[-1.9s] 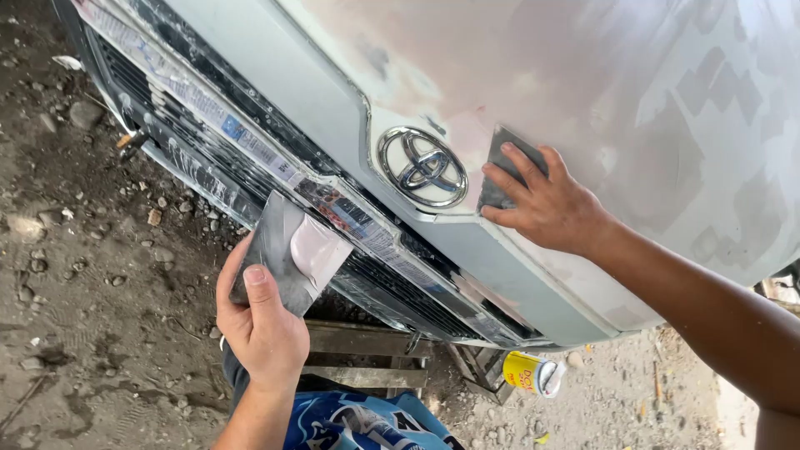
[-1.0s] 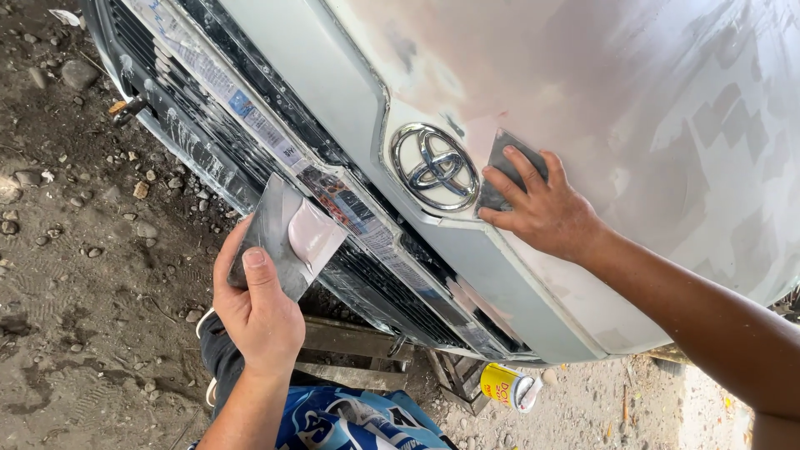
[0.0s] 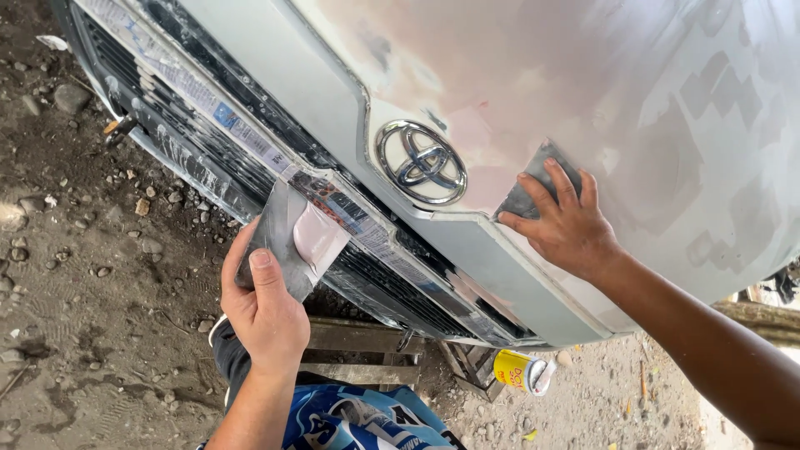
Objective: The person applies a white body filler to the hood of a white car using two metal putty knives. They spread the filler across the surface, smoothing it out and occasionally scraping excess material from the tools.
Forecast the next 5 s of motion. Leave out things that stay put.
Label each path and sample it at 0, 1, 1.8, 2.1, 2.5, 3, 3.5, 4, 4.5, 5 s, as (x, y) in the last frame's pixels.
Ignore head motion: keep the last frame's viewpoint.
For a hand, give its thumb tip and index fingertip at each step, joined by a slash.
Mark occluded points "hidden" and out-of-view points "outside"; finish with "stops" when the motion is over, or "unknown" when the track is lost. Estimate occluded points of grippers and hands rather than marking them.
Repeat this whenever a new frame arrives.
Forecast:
metal putty knife: (294, 241) (543, 337) (584, 358) (570, 343) (554, 318) (513, 295) (336, 170) (412, 246) (577, 244) (541, 216)
metal putty knife: (538, 185) (573, 339) (641, 422) (631, 411) (640, 393) (514, 359) (438, 295) (550, 301) (560, 306) (729, 81)
left hand: (259, 254)/(258, 225) (523, 351)/(533, 326) (574, 323)/(583, 314) (552, 316)/(561, 303) (536, 308)/(538, 292) (502, 282)/(505, 269) (285, 155)/(295, 130) (382, 230)/(391, 209) (551, 248)/(546, 214) (524, 195)/(524, 189)
right hand: (527, 235)/(506, 220) (550, 379)/(565, 340) outside/(641, 405) (600, 441)/(618, 404) (594, 413)/(625, 391) (483, 377)/(500, 349) (406, 318)/(419, 289) (559, 339)/(564, 289) (555, 341)/(550, 317) (731, 106)/(727, 61)

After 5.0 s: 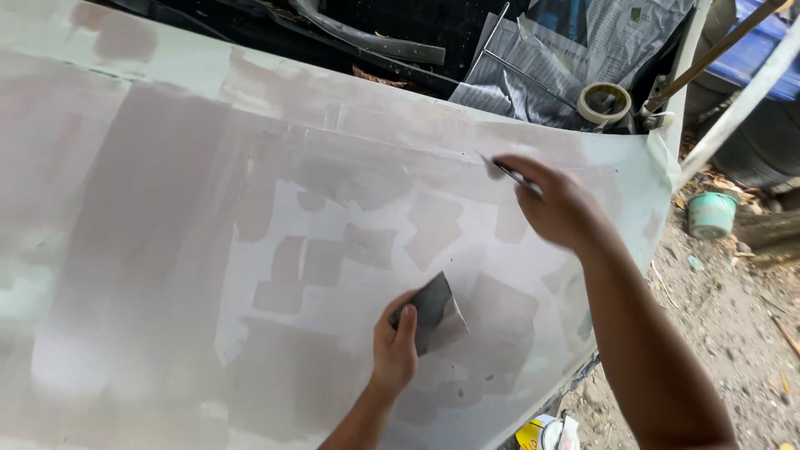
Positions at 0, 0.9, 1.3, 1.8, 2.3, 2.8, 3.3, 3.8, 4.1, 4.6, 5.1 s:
metal putty knife: (434, 314) (429, 316) (431, 319) (438, 311) (443, 325) (454, 325) (452, 317) (435, 259) (401, 234) (377, 262) (390, 283)
metal putty knife: (506, 171) (500, 109) (512, 102) (516, 124) (555, 100) (496, 92) (486, 119) (492, 196) (484, 236) (543, 76) (485, 251)
left hand: (406, 305)/(416, 295) (408, 317)/(414, 301) (406, 323)/(413, 306) (413, 314)/(422, 298) (419, 326)/(424, 308) (434, 325)/(441, 311) (434, 320)/(443, 304) (401, 259)/(411, 240) (360, 231)/(375, 208) (333, 255)/(350, 233) (353, 256)/(381, 245)
right hand: (519, 187)/(497, 159) (524, 124)/(500, 108) (535, 118)/(511, 104) (537, 145)/(513, 122) (573, 114)/(549, 95) (520, 110)/(495, 89) (514, 139)/(490, 115) (502, 218)/(483, 185) (523, 235)/(486, 223) (590, 82)/(536, 72) (502, 231)/(478, 218)

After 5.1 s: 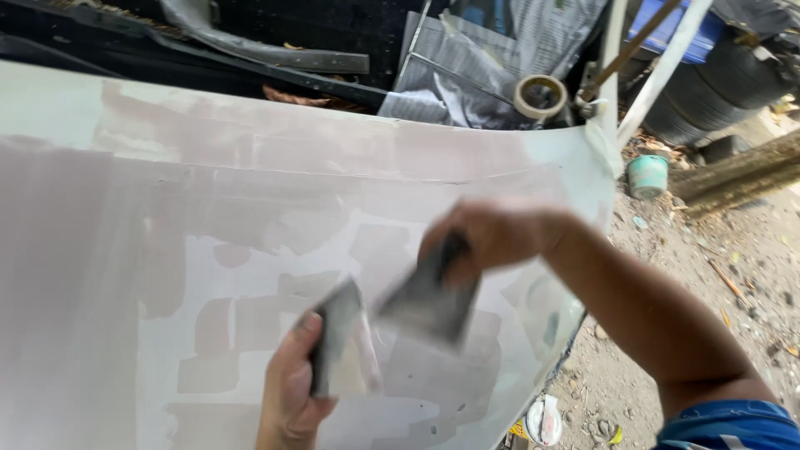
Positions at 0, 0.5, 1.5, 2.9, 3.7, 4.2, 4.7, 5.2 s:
metal putty knife: (344, 340) (377, 333) (360, 308) (416, 367) (424, 373) (424, 372) (427, 368) (433, 372)
metal putty knife: (432, 300) (452, 272) (439, 302) (424, 133) (448, 119) (429, 123) (439, 186) (431, 113)
left hand: (302, 316)/(332, 300) (347, 321)/(361, 306) (319, 304)/(335, 282) (390, 368)/(399, 349) (398, 371)/(409, 352) (399, 370)/(411, 353) (402, 367)/(415, 351) (409, 369)/(423, 354)
right hand: (446, 279)/(423, 268) (476, 292)/(448, 267) (464, 326)/(435, 300) (458, 153)/(430, 130) (466, 132)/(437, 116) (461, 147)/(436, 120) (466, 195)/(438, 179) (454, 132)/(429, 106)

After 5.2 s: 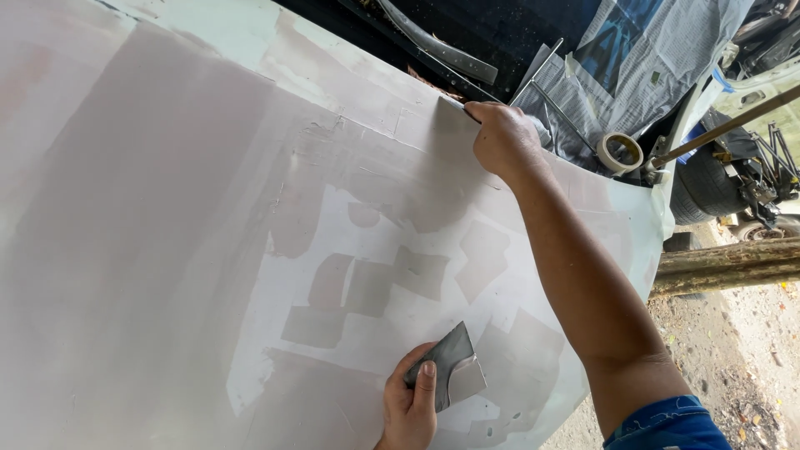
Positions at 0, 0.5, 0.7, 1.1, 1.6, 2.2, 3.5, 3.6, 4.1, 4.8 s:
metal putty knife: (450, 366) (451, 366) (453, 362) (458, 366) (457, 359) (404, 298) (404, 323) (403, 322) (406, 317) (417, 321)
metal putty knife: (469, 110) (452, 139) (451, 165) (459, 91) (417, 107) (440, 282) (410, 95) (407, 97) (389, 150) (401, 85)
left hand: (427, 362)/(437, 349) (430, 360)/(442, 347) (432, 357)/(443, 344) (438, 360)/(447, 349) (438, 356)/(447, 344) (361, 301)/(379, 277) (388, 329)/(395, 310) (385, 328)/(394, 310) (389, 322)/(397, 305) (399, 324)/(411, 309)
right hand: (490, 130)/(466, 103) (476, 159)/(456, 139) (480, 180)/(456, 159) (482, 112)/(456, 89) (439, 133)/(423, 114) (454, 311)/(436, 276) (433, 113)/(406, 92) (432, 113)/(408, 93) (419, 166)/(397, 151) (427, 110)/(403, 86)

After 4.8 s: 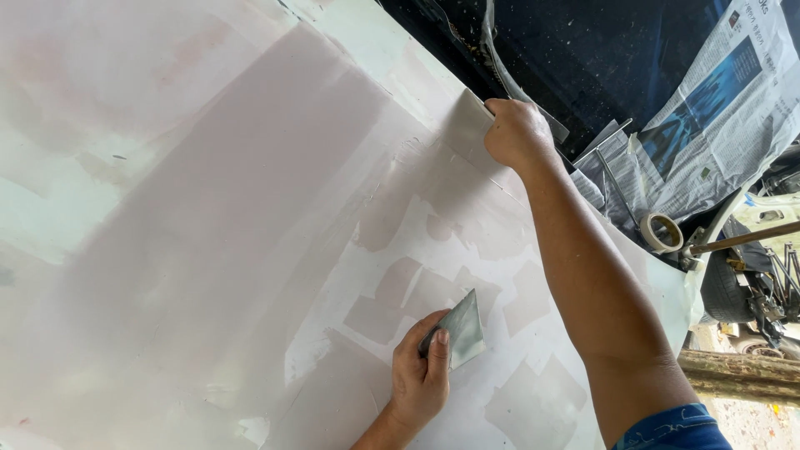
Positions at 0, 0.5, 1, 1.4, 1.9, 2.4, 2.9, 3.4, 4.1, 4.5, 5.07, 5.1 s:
metal putty knife: (458, 331) (461, 324) (463, 336) (465, 335) (461, 329) (408, 282) (364, 302) (425, 314) stops
metal putty knife: (485, 106) (465, 144) (484, 97) (467, 86) (442, 134) (468, 273) (459, 260) (462, 46) (414, 78) (446, 57) (420, 27) (417, 31)
left hand: (442, 330)/(450, 318) (448, 324)/(455, 313) (442, 332)/(454, 321) (446, 331)/(456, 322) (441, 328)/(449, 317) (363, 289)/(374, 262) (340, 320)/(344, 287) (401, 318)/(412, 305) stops
right hand: (505, 134)/(484, 108) (483, 173)/(466, 156) (504, 116)/(482, 93) (483, 118)/(472, 104) (465, 159)/(449, 144) (488, 296)/(467, 262) (485, 274)/(446, 269) (482, 71)/(465, 49) (435, 104)/(424, 96) (455, 78)/(450, 54) (435, 54)/(425, 43) (432, 56)/(424, 48)

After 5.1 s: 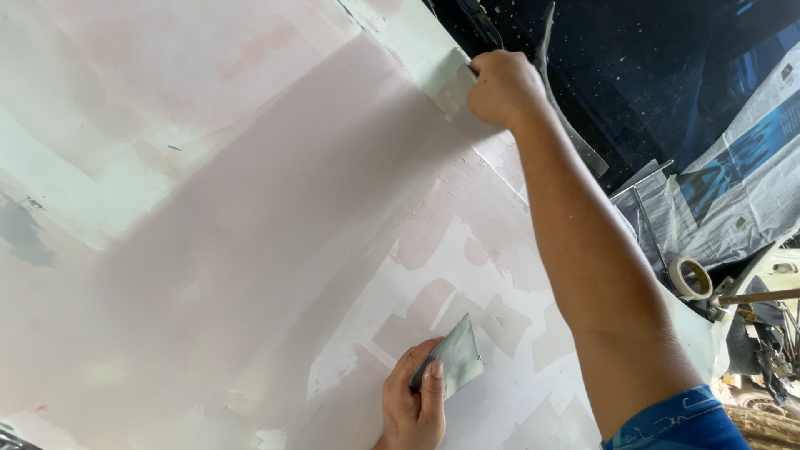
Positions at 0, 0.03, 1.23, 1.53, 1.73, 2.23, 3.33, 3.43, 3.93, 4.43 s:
metal putty knife: (454, 357) (453, 358) outside outside outside outside outside outside stops
metal putty knife: (471, 65) (467, 69) (514, 433) outside outside outside (440, 183) (432, 151) (367, 222) (417, 163)
left hand: (436, 363)/(442, 346) (436, 363)/(442, 346) outside/(407, 436) outside outside outside outside/(418, 438) outside/(435, 441) outside/(439, 436) outside/(431, 440)
right hand: (484, 93)/(474, 81) (480, 94)/(472, 85) outside outside outside outside (459, 203)/(430, 183) (459, 168)/(429, 152) (400, 239)/(384, 225) (465, 157)/(415, 156)

